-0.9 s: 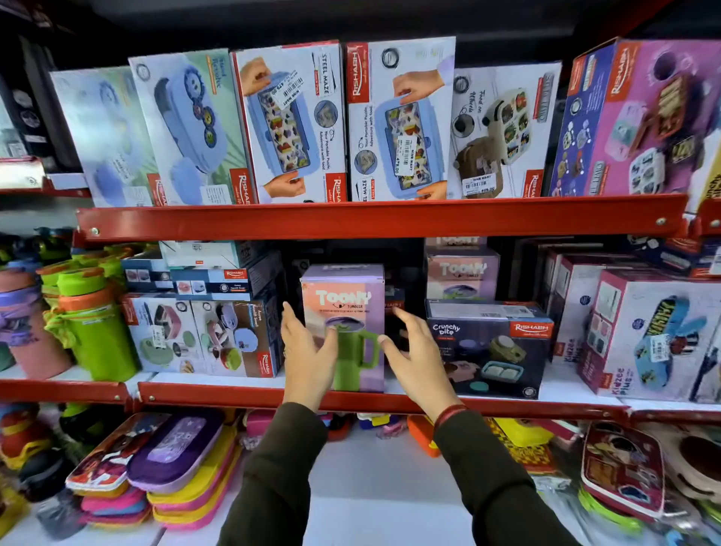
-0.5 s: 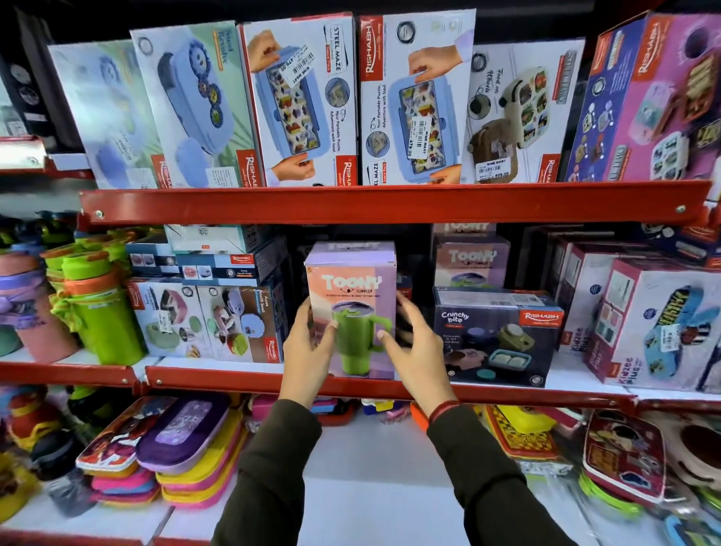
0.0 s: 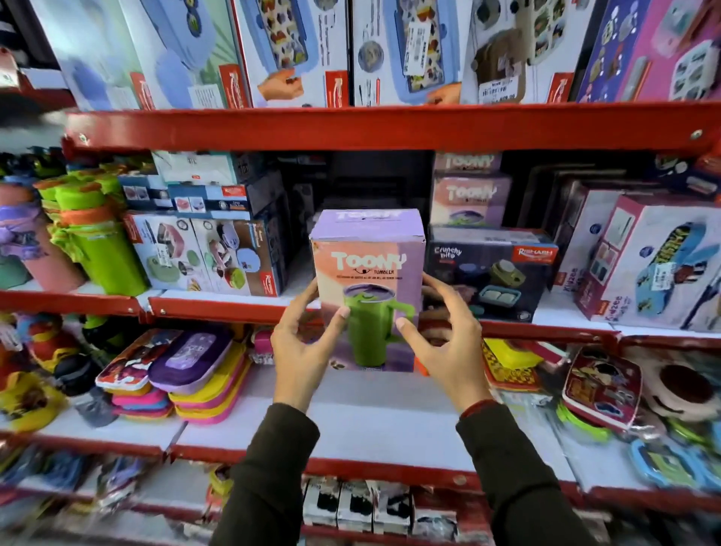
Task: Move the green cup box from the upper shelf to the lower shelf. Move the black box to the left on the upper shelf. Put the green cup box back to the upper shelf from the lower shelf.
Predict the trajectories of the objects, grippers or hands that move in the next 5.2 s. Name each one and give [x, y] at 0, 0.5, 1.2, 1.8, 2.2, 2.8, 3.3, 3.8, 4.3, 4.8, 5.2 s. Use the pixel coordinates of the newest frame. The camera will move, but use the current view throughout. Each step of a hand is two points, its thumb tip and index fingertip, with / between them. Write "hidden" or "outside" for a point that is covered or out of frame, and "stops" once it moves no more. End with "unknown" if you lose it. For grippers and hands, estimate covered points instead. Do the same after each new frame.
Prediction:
purple Toony green cup box: [368, 293] [404, 387] [407, 405] [410, 410] [410, 410] [410, 410] [410, 410] [410, 410] [410, 410] [408, 408] [422, 405]
black Crunchy Bite lunchbox box: [490, 276] [490, 276] [490, 276] [490, 276] [488, 264] [467, 276] [401, 258] [354, 268] stops
left hand: [344, 310]/[321, 283] [385, 409]/[372, 379] [392, 430]/[373, 398] [437, 287]/[407, 258] [428, 269]/[420, 247] [397, 281]/[391, 258] [342, 281]/[332, 253] [314, 296]/[309, 267] [302, 326]/[292, 279] [382, 428]/[375, 394] [387, 416]/[381, 378]
right hand: [400, 318]/[423, 273] [423, 417]/[441, 380] [430, 443]/[439, 403] [526, 306]/[554, 276] [533, 294]/[546, 269] [520, 306]/[536, 279] [447, 293]/[460, 265] [401, 302]/[407, 275] [437, 318]/[436, 291] [436, 441]/[438, 406] [451, 427]/[461, 392]

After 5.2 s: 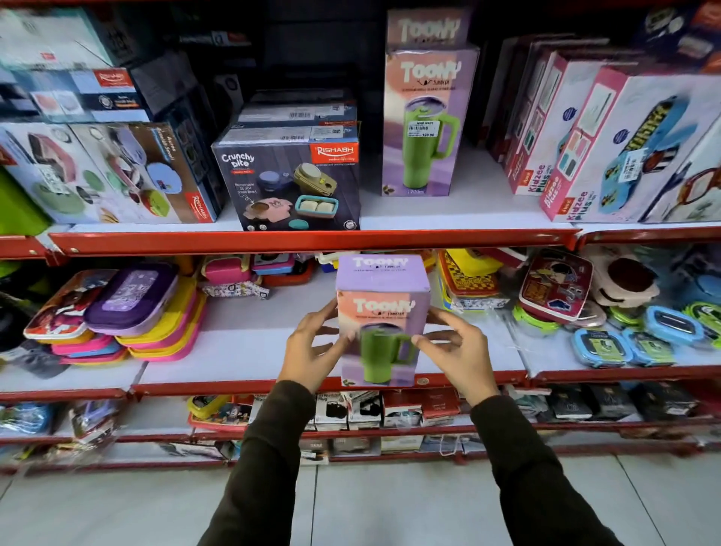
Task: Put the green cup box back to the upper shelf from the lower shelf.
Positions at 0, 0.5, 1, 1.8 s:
purple Toony green cup box: [382, 321] [406, 269] [433, 234] [448, 152]
left hand: [346, 336]/[338, 299] [362, 263]/[347, 232] [390, 224]/[370, 188] [417, 152]/[401, 109]
right hand: [411, 339]/[420, 305] [451, 267]/[471, 230] [484, 233]/[505, 193] [488, 157]/[500, 127]

